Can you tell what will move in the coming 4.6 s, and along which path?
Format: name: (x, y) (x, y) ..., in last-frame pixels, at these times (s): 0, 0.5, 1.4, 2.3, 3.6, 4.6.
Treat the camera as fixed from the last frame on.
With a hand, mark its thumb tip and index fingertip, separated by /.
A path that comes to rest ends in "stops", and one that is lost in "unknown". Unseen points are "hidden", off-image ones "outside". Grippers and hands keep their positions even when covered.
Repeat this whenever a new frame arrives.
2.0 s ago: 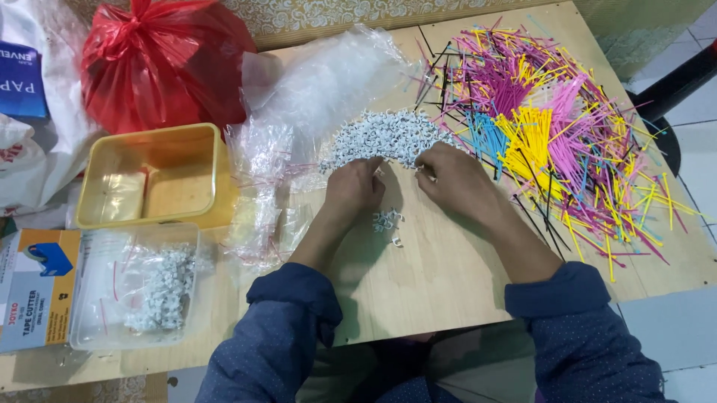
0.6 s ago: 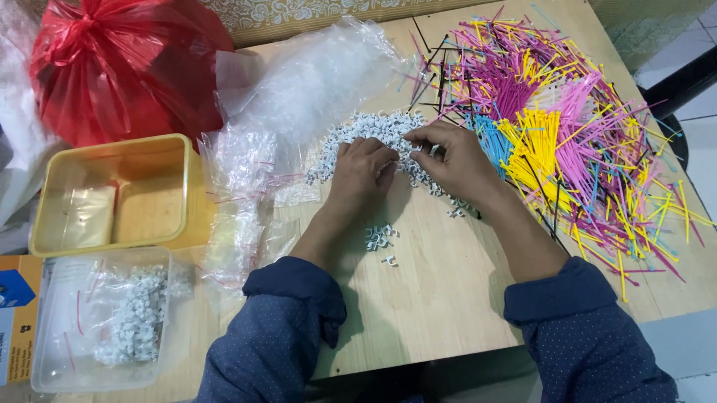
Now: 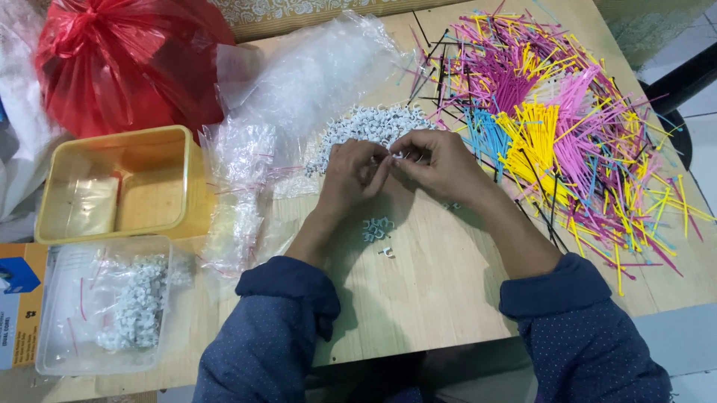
left hand: (390, 159)/(389, 157) (358, 190)/(358, 193) (370, 201)/(382, 193) (378, 148)/(392, 139) (394, 160)/(399, 157) (346, 204)/(358, 195)
right hand: (398, 165)/(392, 153) (387, 209)/(380, 206) (385, 242)/(387, 212) (419, 172)/(416, 161) (421, 148)/(422, 145) (380, 202)/(371, 199)

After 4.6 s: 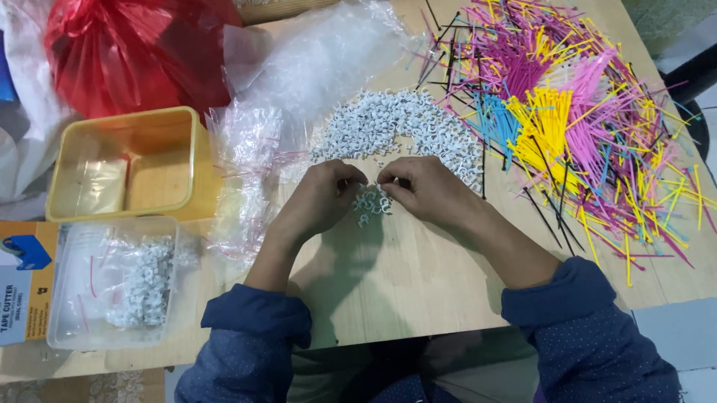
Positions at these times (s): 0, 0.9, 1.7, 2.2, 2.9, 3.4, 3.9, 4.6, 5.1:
left hand: (353, 188)/(366, 180) (364, 204)/(361, 179) (362, 155)/(360, 150) (349, 146)/(354, 139) (363, 179)/(374, 171) (369, 187)/(376, 179) (366, 147)/(376, 134) (363, 149)/(375, 137) (359, 149)/(373, 136)
right hand: (387, 187)/(379, 184) (400, 174)/(391, 158) (403, 147)/(401, 139) (384, 139)/(382, 131) (387, 178)/(386, 180) (384, 182)/(377, 183) (399, 132)/(397, 121) (389, 136)/(389, 129) (398, 130)/(395, 128)

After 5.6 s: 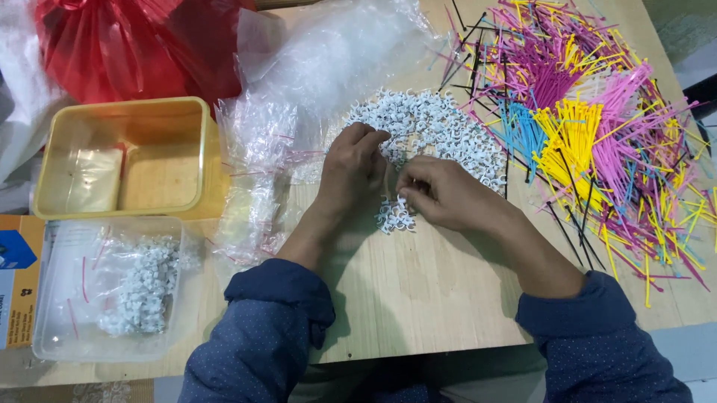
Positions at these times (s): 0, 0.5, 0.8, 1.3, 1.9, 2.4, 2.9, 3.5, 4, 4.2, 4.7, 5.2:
left hand: (376, 147)/(387, 136) (383, 168)/(394, 160) (385, 180)/(398, 174) (387, 178)/(400, 170) (386, 176)/(399, 169) (386, 176)/(398, 170) (386, 171)/(400, 163) (379, 226)/(389, 201) (376, 177)/(376, 159) (365, 171)/(373, 149) (345, 146)/(353, 127) (369, 138)/(369, 112)
right hand: (402, 193)/(403, 193) (405, 235)/(405, 207) (445, 151)/(441, 131) (444, 149)/(445, 141) (425, 143)/(425, 136) (431, 128)/(428, 127) (422, 149)/(417, 145) (407, 232)/(405, 206) (373, 215)/(383, 196) (316, 259)/(319, 236) (323, 220)/(324, 222) (393, 136)/(384, 137)

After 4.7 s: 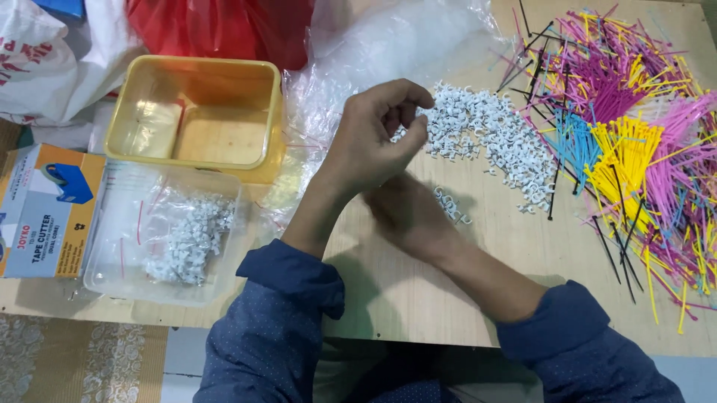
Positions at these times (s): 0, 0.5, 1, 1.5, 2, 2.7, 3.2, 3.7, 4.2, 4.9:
small clear zip bag: hidden (439, 130) (440, 145) (446, 152) (446, 151) (441, 149) (440, 155) (436, 147) (427, 150) (422, 143)
left hand: (421, 125)/(432, 108) (435, 124)/(439, 99) (440, 136)/(442, 129) (457, 170)/(471, 108) (460, 173)/(461, 120) (462, 168)/(458, 118) (457, 167)/(464, 127) (447, 157)/(450, 120) (440, 161)/(446, 120) (440, 153)/(439, 123)
right hand: (372, 199)/(371, 202) (456, 126)/(447, 127) (448, 128)/(460, 136) (446, 145)/(446, 153) (452, 136)/(453, 151) (458, 125)/(457, 145) (451, 146)/(459, 133) (459, 133)/(455, 140) (454, 144)/(439, 126) (451, 154)/(446, 146)

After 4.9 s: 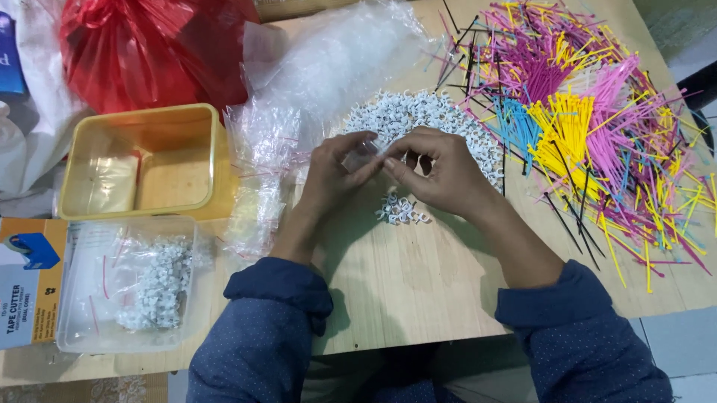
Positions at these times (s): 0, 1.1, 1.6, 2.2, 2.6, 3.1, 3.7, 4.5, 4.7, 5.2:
small clear zip bag: (363, 156) (366, 168) (361, 170) (375, 178) (370, 177) (357, 169) (356, 169) (374, 173) (392, 183) (390, 183)
small bunch of white cable clips: (399, 209) (393, 212) (392, 219) (400, 229) (400, 229) (402, 227) (378, 210) (415, 207) stops
left hand: (386, 161)/(378, 133) (387, 185)/(379, 149) (382, 189)/(377, 153) (395, 199)/(389, 161) (395, 197)/(389, 160) (381, 188)/(376, 152) (380, 184)/(375, 152) (395, 188)/(392, 151) (412, 196)/(410, 156) (417, 196)/(412, 157)
right hand: (386, 163)/(381, 155) (402, 222)/(383, 215) (397, 214)/(387, 201) (401, 185)/(394, 174) (385, 176)/(381, 167) (421, 244)/(421, 208) (386, 230)/(378, 223) (420, 175)/(410, 159) (415, 173)/(406, 161) (403, 171)/(398, 166)

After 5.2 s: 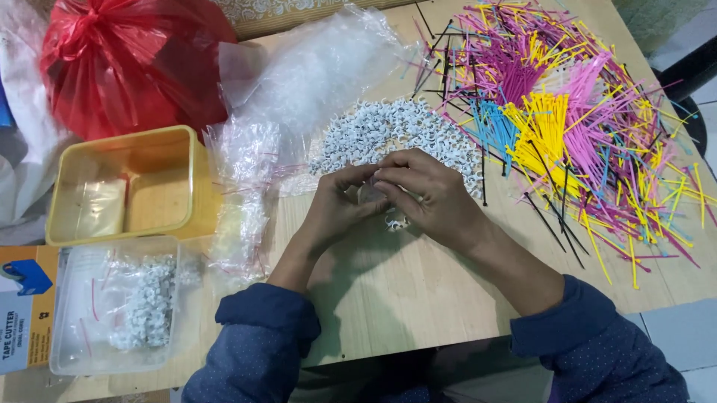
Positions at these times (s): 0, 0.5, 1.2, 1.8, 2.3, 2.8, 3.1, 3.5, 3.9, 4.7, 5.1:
small clear zip bag: (371, 194) (340, 168) (344, 175) (351, 180) (369, 191) (356, 176) (344, 169) (323, 157) (336, 167) (354, 184) (369, 191)
small bunch of white cable clips: (397, 221) (376, 215) (375, 211) (381, 219) (380, 217) (380, 217) (370, 217) (369, 216) (369, 215) (370, 199) (371, 191)
left hand: (398, 205)/(392, 166) (364, 177)/(352, 144) (369, 186)/(359, 154) (374, 192)/(365, 158) (391, 203)/(386, 167) (380, 187)/(372, 154) (367, 175)/(354, 145) (348, 163)/(335, 137) (363, 173)/(350, 146) (376, 194)/(370, 161) (386, 202)/(382, 166)
right hand: (378, 183)/(373, 178) (368, 221)/(368, 214) (388, 227)/(376, 224) (391, 212)/(379, 209) (396, 174)/(392, 160) (395, 199)/(386, 178) (365, 221)/(375, 213) (367, 221)/(368, 209) (384, 231)/(373, 225) (384, 215)/(377, 212) (391, 185)/(382, 178)

